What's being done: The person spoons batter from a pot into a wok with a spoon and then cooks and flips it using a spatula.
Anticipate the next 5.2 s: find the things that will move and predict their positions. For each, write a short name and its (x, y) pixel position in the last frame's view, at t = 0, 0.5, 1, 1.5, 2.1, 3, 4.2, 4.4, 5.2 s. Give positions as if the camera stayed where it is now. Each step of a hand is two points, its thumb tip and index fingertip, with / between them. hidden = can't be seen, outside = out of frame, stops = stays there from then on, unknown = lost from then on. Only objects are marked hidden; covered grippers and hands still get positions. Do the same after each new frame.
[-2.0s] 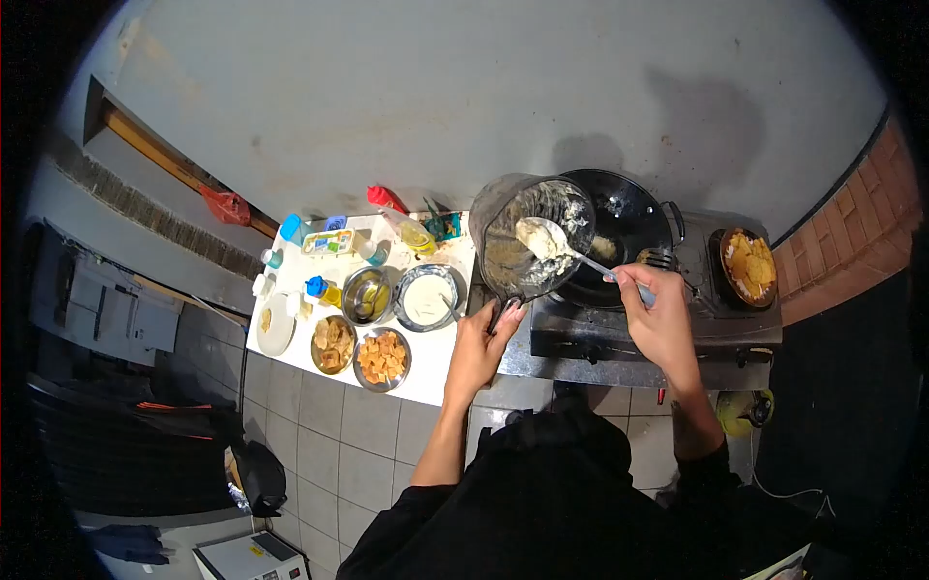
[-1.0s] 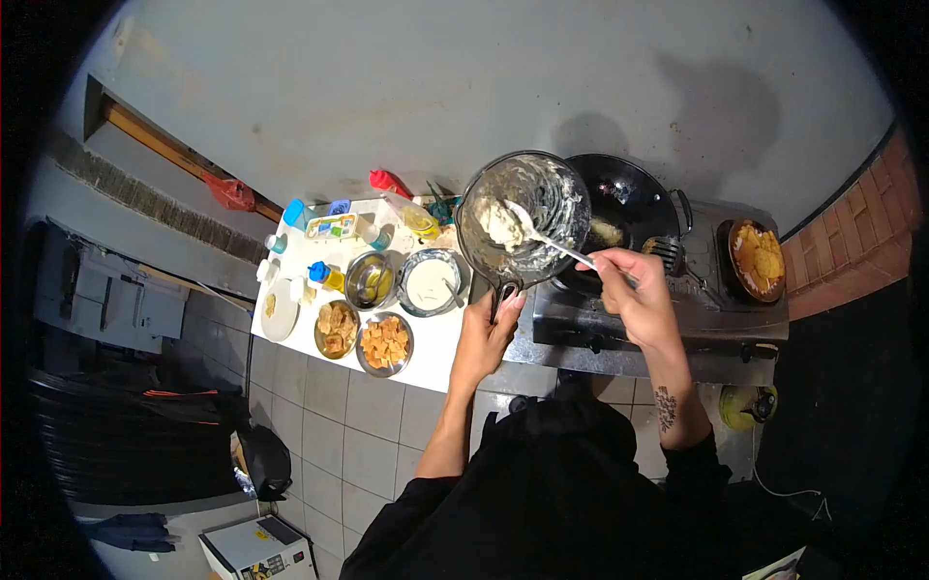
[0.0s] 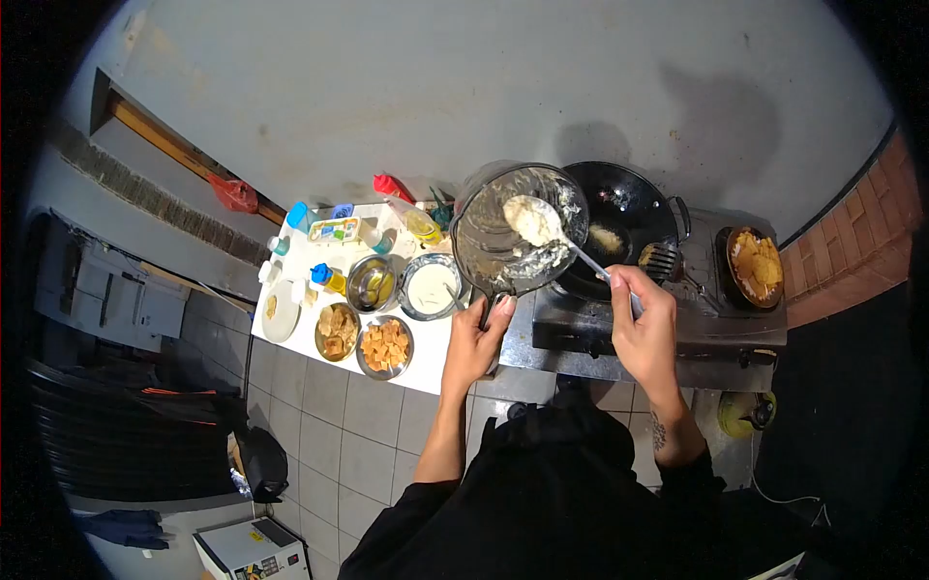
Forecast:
clear gray batter jug with handle: (520, 229) (525, 229) (533, 234) (539, 235) (546, 240) (536, 229) (547, 233) stops
metal spoon: (573, 248) (559, 275) (552, 285) (587, 255) (570, 281) (571, 274) (591, 234) (581, 253) (591, 246)
left hand: (509, 305)/(491, 326) (506, 308)/(486, 318) (518, 307)/(508, 312) (515, 313)/(496, 321) (526, 315)/(505, 322) (516, 302)/(497, 308) (526, 303)/(507, 315) (529, 302)/(507, 310) (529, 302)/(512, 309)
right hand: (614, 275)/(609, 272) (589, 296)/(578, 280) (584, 304)/(567, 300) (620, 289)/(611, 268) (603, 290)/(588, 285) (601, 304)/(594, 291) (622, 267)/(615, 246) (610, 285)/(599, 264) (624, 266)/(617, 252)

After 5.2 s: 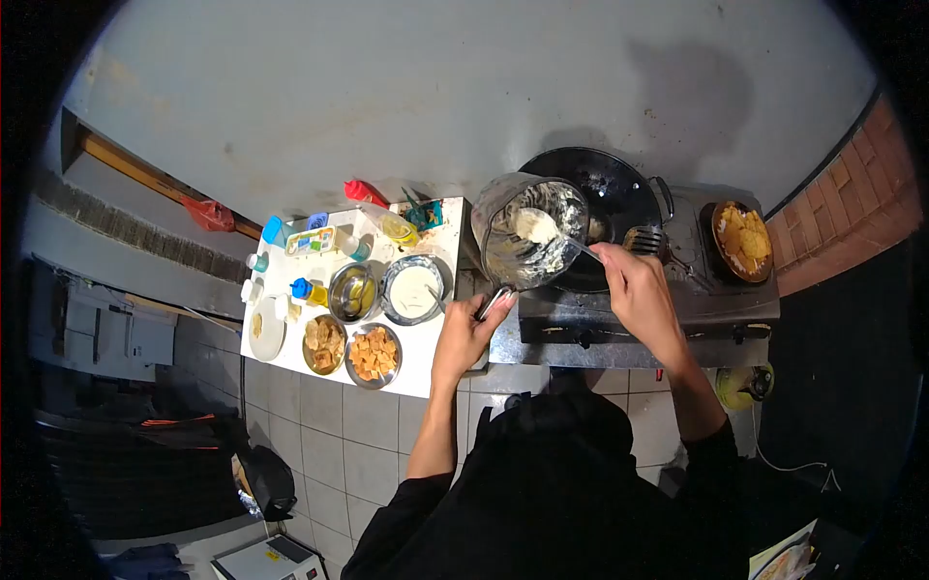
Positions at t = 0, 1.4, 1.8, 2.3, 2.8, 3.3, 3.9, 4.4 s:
clear gray batter jug with handle: (528, 231) (514, 231) (492, 232) (449, 241) (452, 256) stops
metal spoon: (570, 241) (573, 231) (560, 237) (606, 230) (592, 244) stops
left hand: (511, 303)/(494, 312) (496, 302)/(479, 322) (485, 306)/(472, 323) (455, 309)/(452, 335) (459, 326)/(458, 345) stops
right hand: (607, 260)/(598, 245) (616, 239)/(602, 241) (608, 245)/(593, 245) (640, 248)/(631, 253) (624, 269)/(618, 266) stops

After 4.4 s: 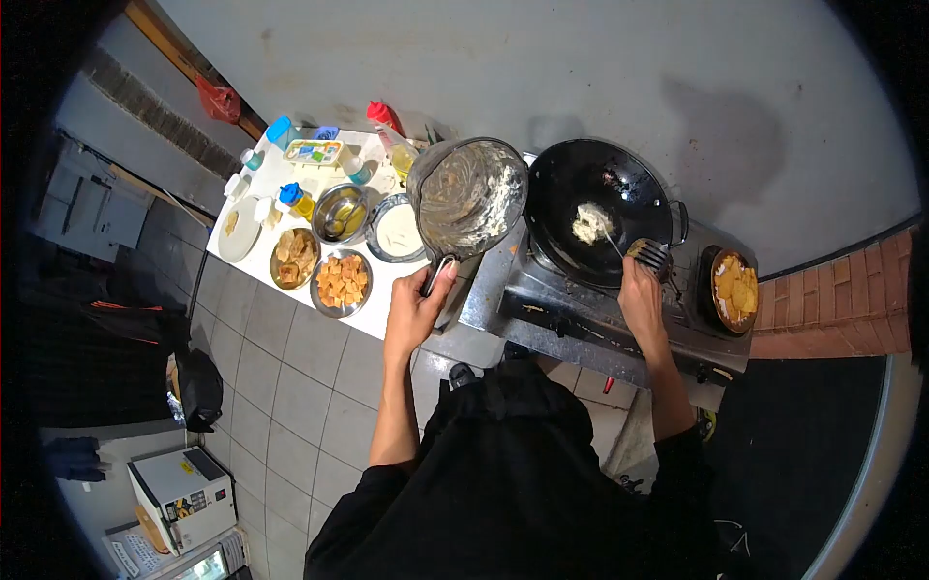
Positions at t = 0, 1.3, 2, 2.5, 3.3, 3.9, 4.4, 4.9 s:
clear gray batter jug with handle: (467, 197) (477, 197) (495, 203) (491, 208) (485, 215) (501, 211) (507, 211) (546, 214)
metal spoon: (610, 239) (609, 240) (613, 243) (612, 242) (612, 234) (631, 233) (635, 227) (590, 230)
left hand: (453, 268)/(446, 291) (463, 271)/(452, 293) (485, 274)/(469, 303) unknown
right hand: (630, 276)/(627, 269) (631, 274)/(628, 270) (636, 279)/(634, 275) (637, 279)/(634, 276) (634, 262)/(634, 262) (659, 257)/(652, 262) (665, 257)/(657, 262) (627, 270)/(627, 264)

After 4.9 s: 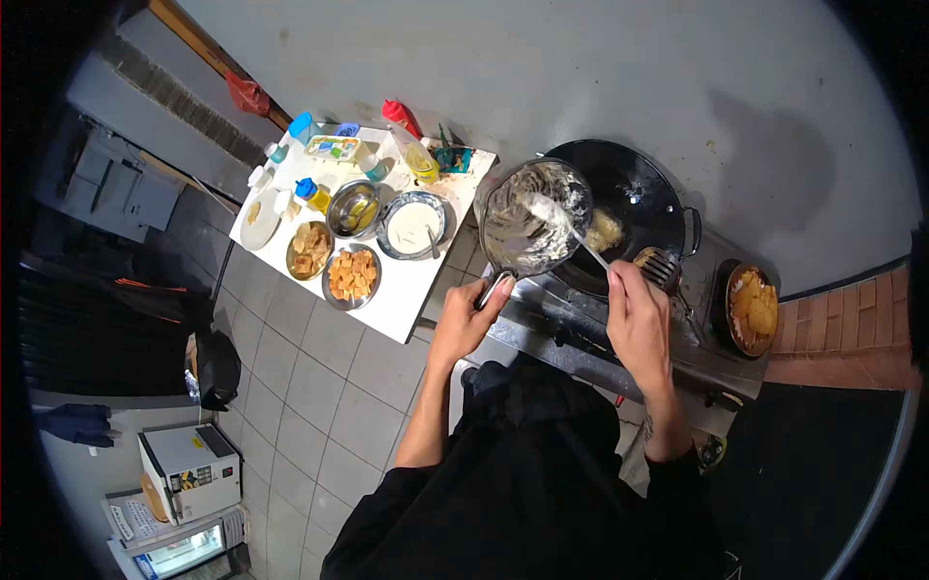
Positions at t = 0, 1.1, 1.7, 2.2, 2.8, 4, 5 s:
clear gray batter jug with handle: (534, 216) (527, 209) (525, 201) (523, 198) (503, 205) (521, 203) (507, 198)
metal spoon: (575, 233) (527, 243) (522, 229) (523, 231) (546, 232) (545, 255) (551, 207)
left hand: (510, 284)/(491, 311) (506, 285)/(502, 308) (504, 279)/(499, 298) (505, 277)/(494, 295) (484, 278)/(469, 301) (502, 272)/(487, 272) (487, 272)/(471, 274)
right hand: (613, 279)/(614, 273) (561, 314)/(558, 267) (563, 319)/(553, 264) (566, 297)/(555, 251) (601, 307)/(591, 269) (588, 273)/(567, 273) (597, 252)/(579, 220)

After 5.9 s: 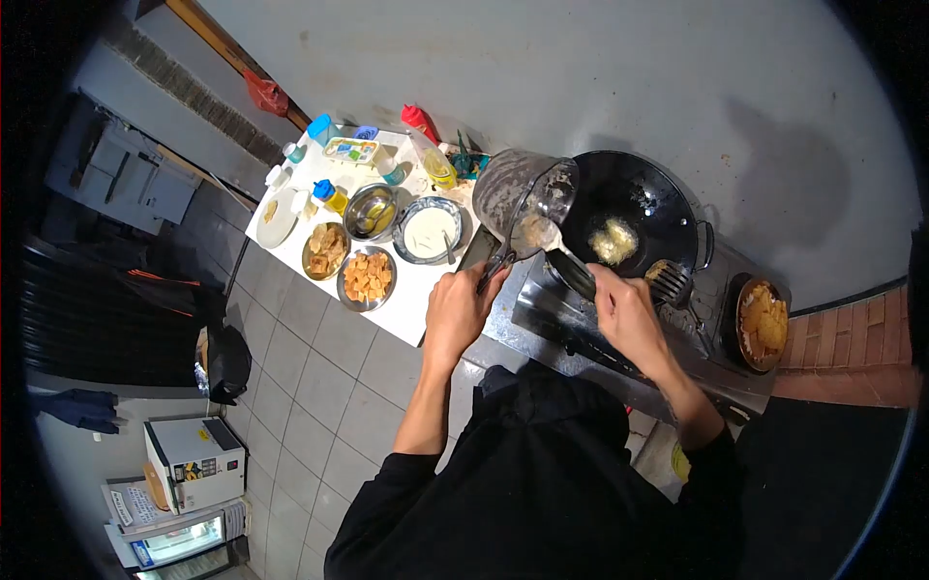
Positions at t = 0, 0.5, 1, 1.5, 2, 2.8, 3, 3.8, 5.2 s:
clear gray batter jug with handle: (524, 204) (540, 215) (532, 206) (550, 210) (558, 213) (562, 216) (560, 216) (568, 222) (566, 213)
metal spoon: (563, 249) (567, 238) (547, 244) (588, 202) (605, 210) (596, 235) (622, 224) (605, 245) (601, 244)
left hand: (505, 274)/(488, 275) (516, 280)/(498, 283) (508, 279)/(486, 296) (515, 284)/(501, 310) (519, 288)/(501, 311) (525, 296)/(498, 309) (524, 296)/(499, 306) (534, 299)/(506, 309) (533, 287)/(506, 295)
right hand: (599, 286)/(592, 267) (607, 252)/(589, 251) (586, 284)/(579, 263) (626, 258)/(622, 227) (642, 270)/(637, 238) (641, 284)/(638, 262) (650, 258)/(656, 253) (631, 248)/(625, 252) (635, 256)/(620, 254)

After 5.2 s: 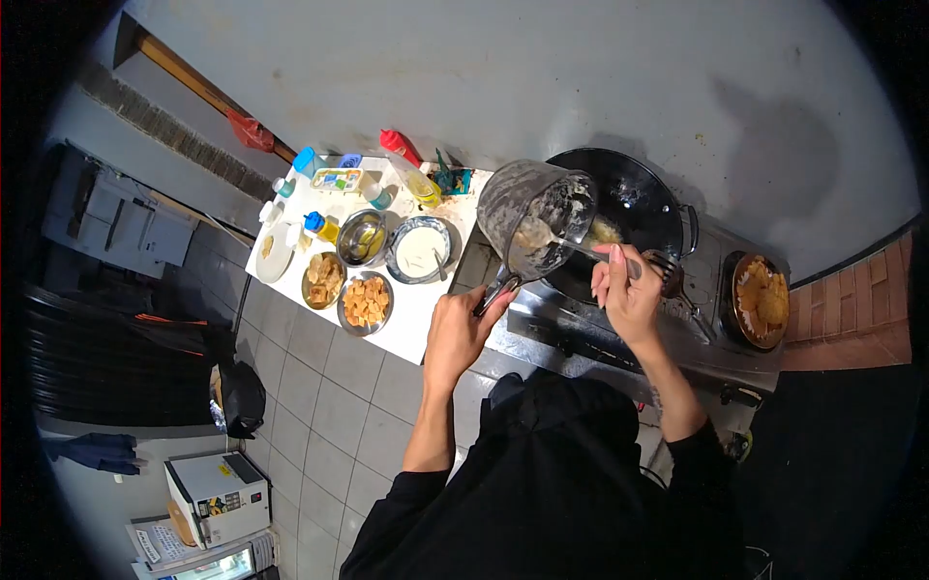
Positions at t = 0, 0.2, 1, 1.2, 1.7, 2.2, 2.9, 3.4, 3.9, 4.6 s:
clear gray batter jug with handle: (536, 219) (536, 221) (457, 222) (450, 232) (441, 238) (439, 253) (442, 251) (444, 252) (445, 256) (449, 258)
metal spoon: (572, 245) (566, 251) (606, 237) (603, 244) (601, 249) (601, 246) (602, 249) (605, 250) stops
left hand: (511, 295)/(488, 306) (513, 294)/(491, 307) (450, 290)/(456, 313) (446, 300)/(452, 322) (438, 304)/(446, 326) (438, 312)/(444, 336) (438, 313)/(443, 338) (438, 315)/(445, 339) (438, 319)/(445, 343) (441, 323)/(447, 347)
right hand: (608, 252)/(594, 252) (617, 247)/(589, 258) (636, 266)/(628, 254) (625, 268)/(619, 257) (622, 273)/(616, 261) (628, 272)/(620, 260) (622, 274)/(616, 262) (627, 277)/(622, 265) stops

